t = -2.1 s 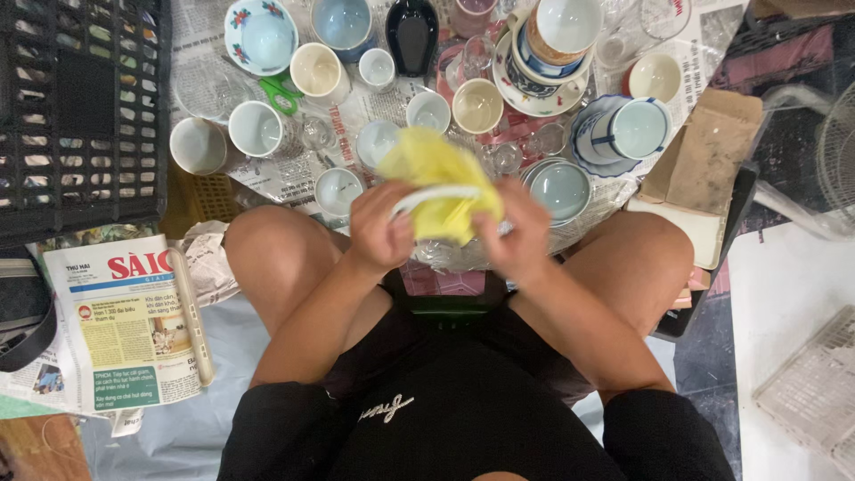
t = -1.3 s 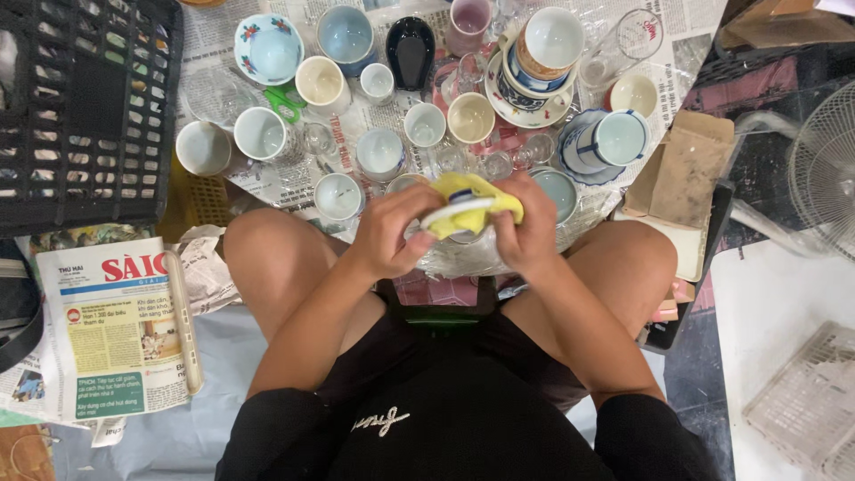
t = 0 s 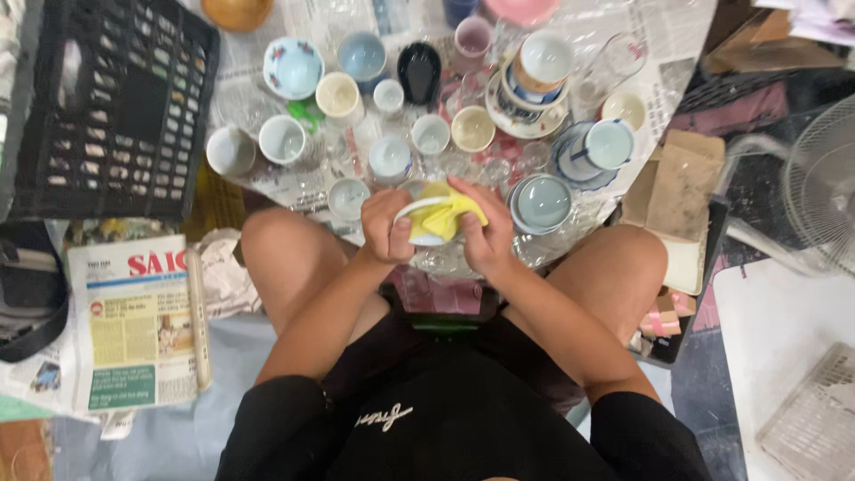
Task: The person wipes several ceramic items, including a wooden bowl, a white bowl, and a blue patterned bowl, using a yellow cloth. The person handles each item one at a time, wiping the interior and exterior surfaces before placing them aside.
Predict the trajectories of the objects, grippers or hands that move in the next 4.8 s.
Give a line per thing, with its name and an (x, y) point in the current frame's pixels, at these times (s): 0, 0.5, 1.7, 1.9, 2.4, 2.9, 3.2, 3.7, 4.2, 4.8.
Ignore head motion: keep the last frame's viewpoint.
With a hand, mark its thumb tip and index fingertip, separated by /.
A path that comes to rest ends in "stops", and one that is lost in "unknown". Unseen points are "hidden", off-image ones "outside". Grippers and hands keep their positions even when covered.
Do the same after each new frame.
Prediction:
yellow cloth: (445, 214) (422, 240) (459, 208) (459, 206) (459, 214) (459, 214) (460, 207) (457, 182) (445, 221) (451, 186)
small white ceramic lid: (427, 219) (406, 192) (448, 199) (452, 197) (454, 214) (453, 193) (458, 201) (446, 185) (436, 213) (443, 185)
left hand: (409, 215)/(411, 213) (362, 198)/(401, 194) (435, 215)/(439, 214) (440, 219)/(439, 216) (446, 236)/(445, 232) (441, 227)/(438, 227) (438, 216)/(436, 218) (436, 200)/(434, 194) (417, 214)/(411, 221) (427, 198)/(403, 195)
right hand: (466, 212)/(454, 178) (451, 230)/(437, 216) (480, 212)/(475, 187) (480, 204)/(470, 179) (487, 213)/(474, 180) (477, 209)/(469, 183) (488, 204)/(472, 176) (481, 188)/(467, 163) (464, 226)/(451, 190) (476, 188)/(463, 150)

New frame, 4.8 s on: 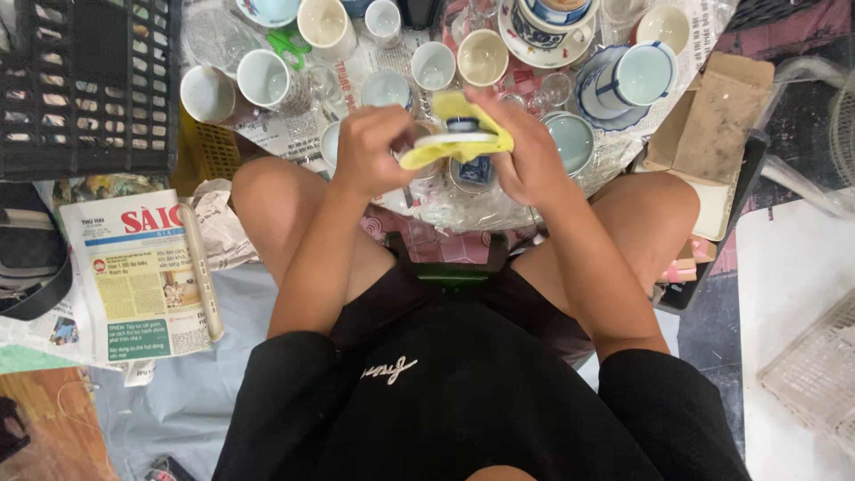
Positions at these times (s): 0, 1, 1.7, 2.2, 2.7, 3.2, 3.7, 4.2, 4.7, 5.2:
yellow cloth: (462, 138) (466, 131) (466, 124) (467, 121) (461, 129) (448, 128) (446, 114) (455, 199) (550, 113) (551, 93)
small white ceramic lid: (454, 139) (393, 3) outside outside outside outside outside outside hidden hidden
light blue floral bowl: (269, 5) (269, 5) (269, 5) (269, 5) (269, 5) outside outside (449, 145) (416, 102) (424, 134)
left hand: (434, 152)/(408, 147) (358, 26)/(383, 73) outside outside outside (309, 29)/outside outside (452, 168)/(457, 91) (372, 144)/(427, 82) (361, 124)/(440, 101)
right hand: (491, 139)/(477, 93) (494, 161)/(487, 124) (493, 163)/(486, 121) (495, 156)/(487, 121) (491, 157)/(479, 121) (480, 155)/(468, 119) (472, 146)/(466, 111) (466, 191)/(465, 183) (563, 125)/(580, 100) (597, 101)/(583, 81)

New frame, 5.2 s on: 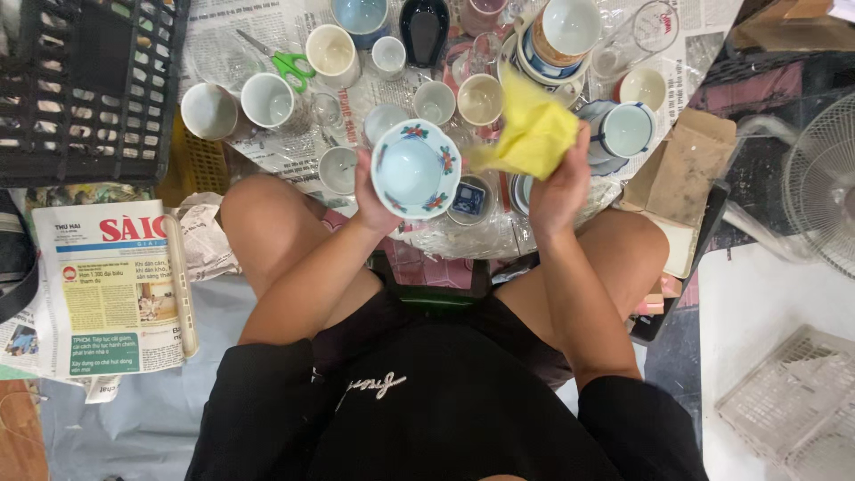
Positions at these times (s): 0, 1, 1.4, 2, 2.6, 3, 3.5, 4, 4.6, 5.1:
yellow cloth: (533, 131) (442, 187) (491, 148) (478, 159) (501, 157) (532, 122) (384, 173) (412, 206) (414, 209) (467, 219)
light blue floral bowl: (415, 168) (424, 172) (427, 165) (436, 189) (395, 211) (432, 185) (434, 148) (448, 155) (433, 162) (452, 169)
left hand: (352, 149)/(429, 130) (389, 139)/(429, 137) (388, 128)/(433, 125) (411, 149)/(456, 151) (380, 161)/(427, 164) (392, 153)/(439, 154) (410, 163)/(419, 147) (437, 172)/(441, 148) (397, 164)/(428, 136) (461, 206)/(445, 152)
right hand: (575, 142)/(563, 122) (444, 213)/(433, 197) (511, 152)/(520, 144) (527, 153)/(529, 133) (581, 132)/(546, 132) (521, 189)/(528, 163) (453, 224)/(429, 201) (438, 226)/(434, 185) (446, 210)/(437, 191) (450, 215)/(447, 184)

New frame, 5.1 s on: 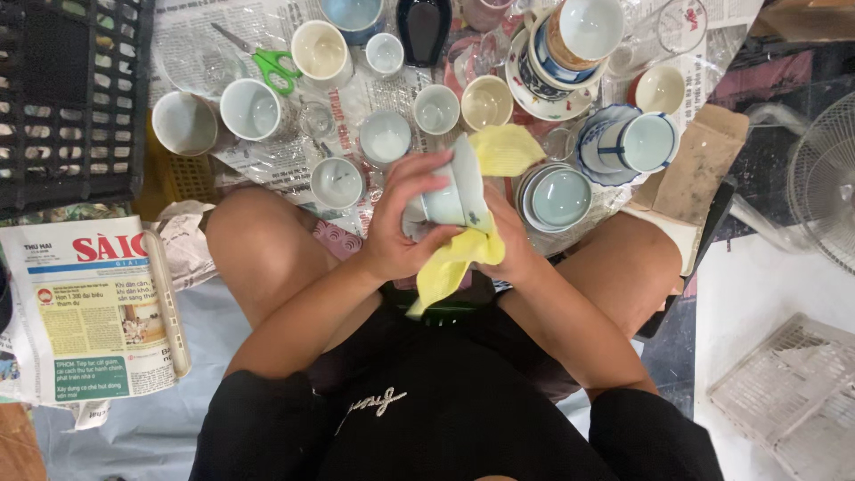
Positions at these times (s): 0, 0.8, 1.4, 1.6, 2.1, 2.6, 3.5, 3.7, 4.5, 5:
yellow cloth: (468, 240) (480, 230) (470, 245) (462, 244) (443, 242) (431, 241) (442, 213) (434, 221) (424, 235) (426, 231)
light blue floral bowl: (452, 187) (463, 177) (450, 183) (451, 183) (436, 175) (438, 182) (447, 152) (440, 167) (431, 178) (426, 168)
left hand: (462, 230)/(445, 177) (447, 215)/(449, 179) (457, 233)/(440, 152) (448, 223)/(447, 161) (422, 199)/(426, 144) (419, 214)/(434, 141) (384, 206)/(391, 136) (365, 195)/(367, 123) (328, 165)/(328, 107) (327, 151)/(330, 111)
right hand: (449, 236)/(446, 204) (465, 232)/(469, 191) (447, 242)/(456, 215) (454, 241)/(455, 210) (444, 239)/(446, 209) (453, 230)/(450, 212) (471, 199)/(457, 183) (469, 210)/(450, 196) (454, 219)/(441, 208) (451, 209)/(443, 195)

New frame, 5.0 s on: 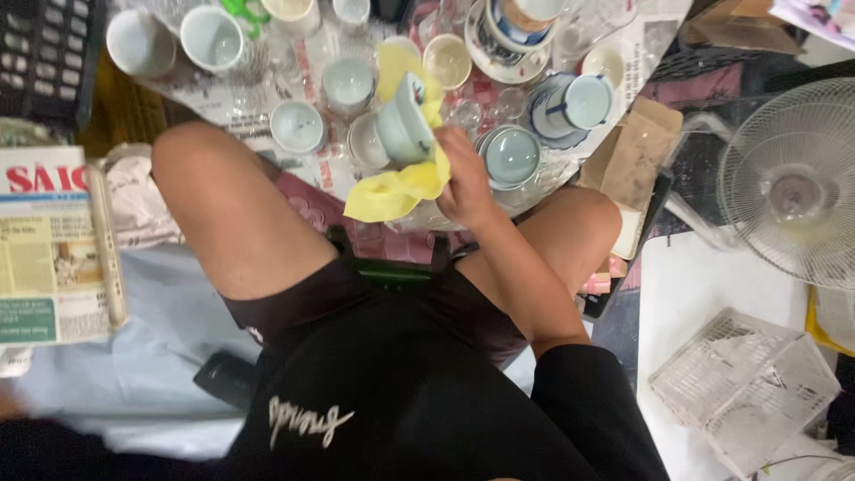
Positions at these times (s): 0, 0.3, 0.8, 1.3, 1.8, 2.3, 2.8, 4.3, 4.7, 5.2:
yellow cloth: (403, 184) (410, 191) (423, 198) (391, 198) (424, 185) (433, 200) (437, 197) (446, 184) (512, 200) (472, 156)
light blue floral bowl: (405, 120) (417, 124) (416, 130) (405, 131) (421, 121) (432, 130) (437, 129) (430, 160) (464, 160) (521, 169)
left hand: (307, 87)/(311, 53) (388, 111)/(399, 90) (425, 179)/(411, 101) (381, 133)/(398, 101) (410, 151)/(416, 91) (437, 186)/(425, 94) (443, 175)/(440, 109) (421, 160)/(442, 145) (450, 210)/(432, 126) (427, 181)/(418, 117)
right hand: (428, 165)/(421, 147) (426, 177)/(425, 153) (411, 189)/(421, 155) (422, 178)/(419, 156) (422, 176)/(429, 153) (429, 182)/(439, 156) (436, 183)/(442, 158) (465, 144)/(461, 119) (479, 150)/(458, 117) (544, 153)/(547, 134)

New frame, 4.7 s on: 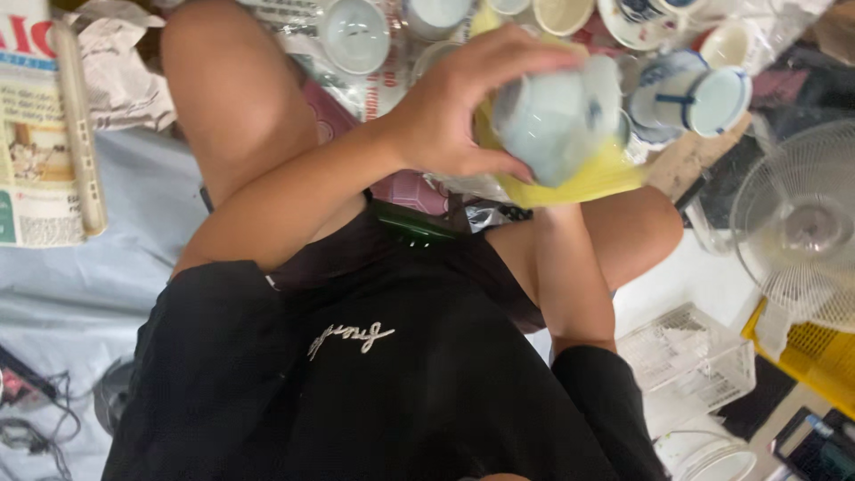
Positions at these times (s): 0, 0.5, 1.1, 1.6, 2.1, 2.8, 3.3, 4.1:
yellow cloth: (581, 176) (544, 110) (521, 131) (545, 108) (520, 147) (521, 135) (532, 107) (468, 57)
light blue floral bowl: (556, 119) (596, 141) (524, 236) (573, 143) (544, 136) (583, 84) (589, 69) hidden
left hand: (529, 179)/(564, 70) (516, 137)/(555, 53) (500, 84)/(503, 49) (468, 182)/(477, 127) (529, 168)/(528, 45) (464, 87)/(537, 66) (480, 179)/(491, 125) (426, 52)/(442, 30)
right hand: (568, 108)/(548, 57) (633, 131)/(641, 108) (558, 241)/(587, 213) (604, 119)/(610, 94) (536, 117)/(558, 97) (594, 90)/(604, 69) (601, 88)/(603, 74) (509, 123)/(532, 98)

